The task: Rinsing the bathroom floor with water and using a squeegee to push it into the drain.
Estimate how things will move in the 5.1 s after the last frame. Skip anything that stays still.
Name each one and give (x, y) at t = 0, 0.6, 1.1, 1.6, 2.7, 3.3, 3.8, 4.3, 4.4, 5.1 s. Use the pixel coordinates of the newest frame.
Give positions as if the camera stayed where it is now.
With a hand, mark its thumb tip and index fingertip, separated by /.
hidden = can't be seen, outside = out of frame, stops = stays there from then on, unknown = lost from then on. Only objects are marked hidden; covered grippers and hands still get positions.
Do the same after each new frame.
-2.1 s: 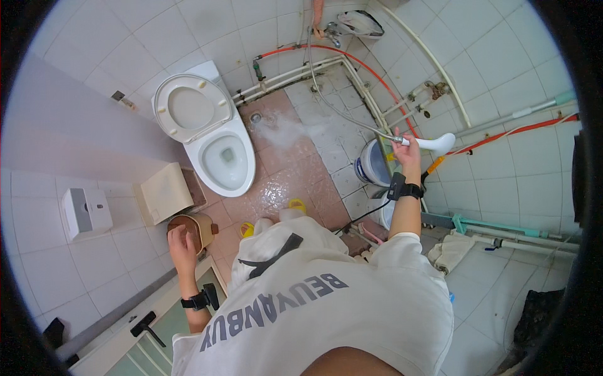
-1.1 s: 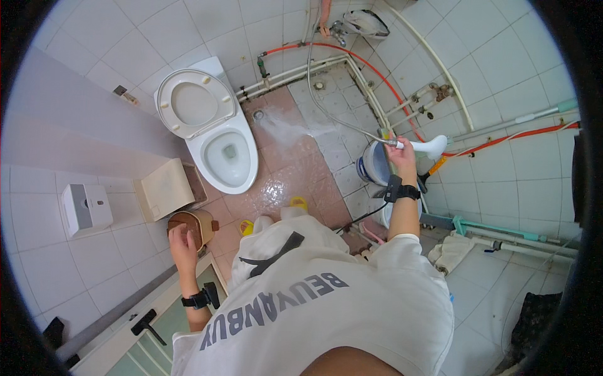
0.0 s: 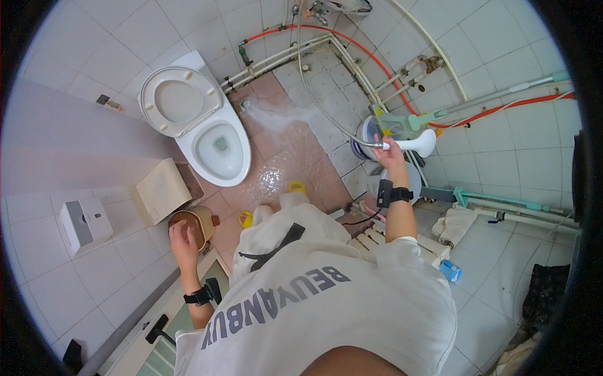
white handheld shower head: (414, 145) (417, 133) (432, 125) (433, 119) (418, 100) (401, 97) (403, 106) (402, 133) (401, 138) (428, 159)
left hand: (188, 227)/(184, 221) (186, 228)/(183, 222) (187, 229)/(184, 223) (187, 229)/(184, 223) (187, 235)/(184, 228) (188, 236)/(184, 230) (187, 235)/(183, 228) (190, 224)/(186, 218) (191, 221)/(188, 215) (163, 214)/(161, 207)
right hand: (384, 138)/(386, 135) (382, 131)/(385, 129) (400, 119)/(401, 118) (400, 112)/(402, 110) (383, 97)/(385, 94) (370, 99)/(372, 96) (370, 106)/(373, 103) (372, 133)/(376, 131) (372, 137)/(376, 136) (394, 151)/(400, 147)

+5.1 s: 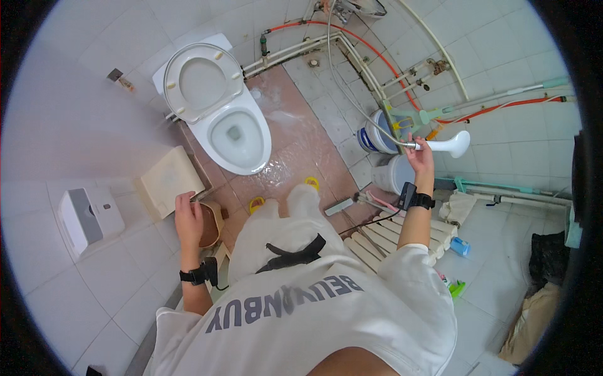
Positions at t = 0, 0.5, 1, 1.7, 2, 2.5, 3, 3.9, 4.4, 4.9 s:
white handheld shower head: (445, 146) (436, 148) (425, 153) (421, 173) (425, 178) (430, 180) (435, 178) (432, 165) (423, 148) (424, 171)
left hand: (196, 201)/(193, 192) (198, 211)/(196, 202) (217, 214)/(215, 206) (227, 216)/(224, 208) (223, 217)/(222, 209) (222, 218)/(222, 209) (221, 216)/(221, 207) stops
right hand: (417, 139)/(420, 136) (409, 144)/(411, 141) (399, 151)/(403, 149) (404, 162)/(402, 161) (417, 164)/(411, 163) (423, 167)/(418, 165) (424, 168)/(419, 166) (421, 155)/(415, 152) (411, 143)/(406, 142) (417, 160)/(411, 158)

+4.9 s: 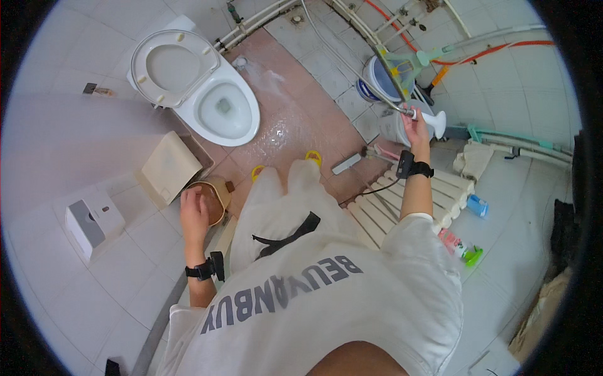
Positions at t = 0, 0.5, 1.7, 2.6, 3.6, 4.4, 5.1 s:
white handheld shower head: (430, 119) (427, 147) (430, 158) (405, 145) (421, 115) (260, 163) (256, 177)
left hand: (200, 195)/(199, 187) (186, 190)/(186, 181) (191, 196)/(192, 187) (186, 203)/(186, 196) (185, 206)/(185, 198) (199, 234)/(196, 227) (204, 270)/(200, 264)
right hand: (419, 106)/(412, 105) (418, 129)/(414, 126) (416, 134)/(411, 133) (401, 125)/(396, 122) (395, 122)/(395, 122) (293, 148)/(288, 144) (279, 151)/(274, 150)

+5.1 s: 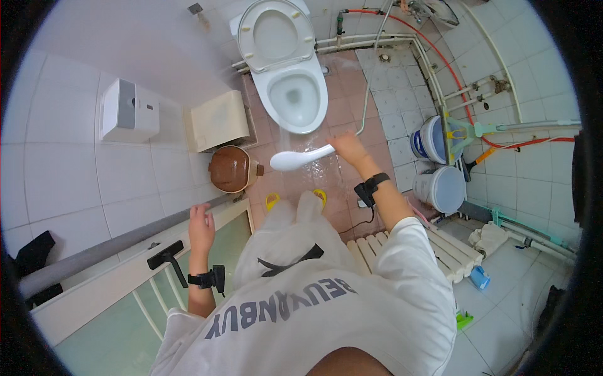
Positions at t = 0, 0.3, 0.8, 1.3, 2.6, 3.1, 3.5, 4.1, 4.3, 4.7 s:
white handheld shower head: (303, 158) (297, 165) (288, 198) (305, 199) (341, 172) (379, 119) (462, 159) (437, 209) (430, 218) (416, 213)
left hand: (209, 212)/(208, 204) (209, 219)/(209, 211) (211, 227)/(210, 219) (208, 229)/(207, 221) (207, 224)/(207, 216) (209, 216)/(209, 208) (219, 202)/(220, 194) (227, 188)/(230, 181) (221, 190)/(224, 183) (212, 196)/(215, 187)
right hand: (335, 145)/(332, 143) (330, 153)/(327, 151) (314, 177)/(309, 176) (331, 178)/(326, 178) (369, 154)/(364, 154) (392, 144)/(395, 135) (431, 154)/(432, 157) (431, 191)/(421, 194) (426, 193)/(418, 194) (415, 189)/(408, 191)

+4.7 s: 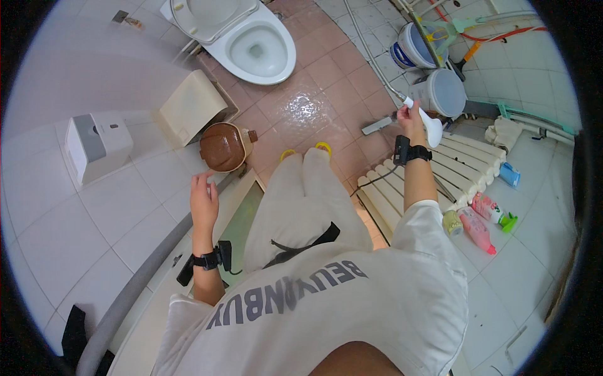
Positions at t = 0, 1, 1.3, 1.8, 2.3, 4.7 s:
white handheld shower head: (427, 121) (430, 119) (421, 120) (406, 117) (384, 99) (430, 109)
left hand: (212, 182)/(211, 172) (221, 192)/(219, 183) (219, 196)/(218, 186) (217, 197)/(217, 188) (217, 198)/(216, 189) (225, 191)/(224, 183)
right hand: (416, 98)/(410, 101) (410, 100)/(405, 104) (404, 97)/(400, 101) (389, 92)/(385, 97) (386, 91)/(380, 96) (424, 90)/(417, 89)

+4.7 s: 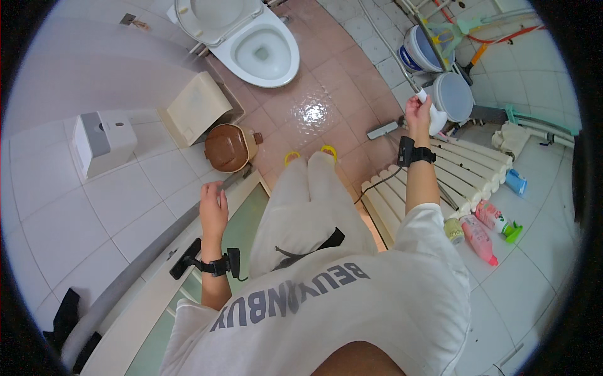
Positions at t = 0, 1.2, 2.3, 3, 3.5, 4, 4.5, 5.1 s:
white handheld shower head: (433, 113) (478, 55) (397, 4) (371, 6) (301, 78) (284, 130) (279, 134) (284, 141)
left hand: (222, 190)/(221, 182) (221, 188)/(219, 179) (213, 200)/(209, 192) (211, 201)/(208, 193) (213, 204)/(210, 196) (214, 210)/(210, 203) (216, 214)/(212, 208) (216, 217)/(212, 210)
right hand: (428, 93)/(420, 92) (450, 62)/(447, 65) (395, 42)/(395, 39) (383, 43)/(382, 39) (340, 71)/(332, 63) (309, 99)/(304, 100) (298, 99)/(295, 98) (297, 104)/(295, 104)

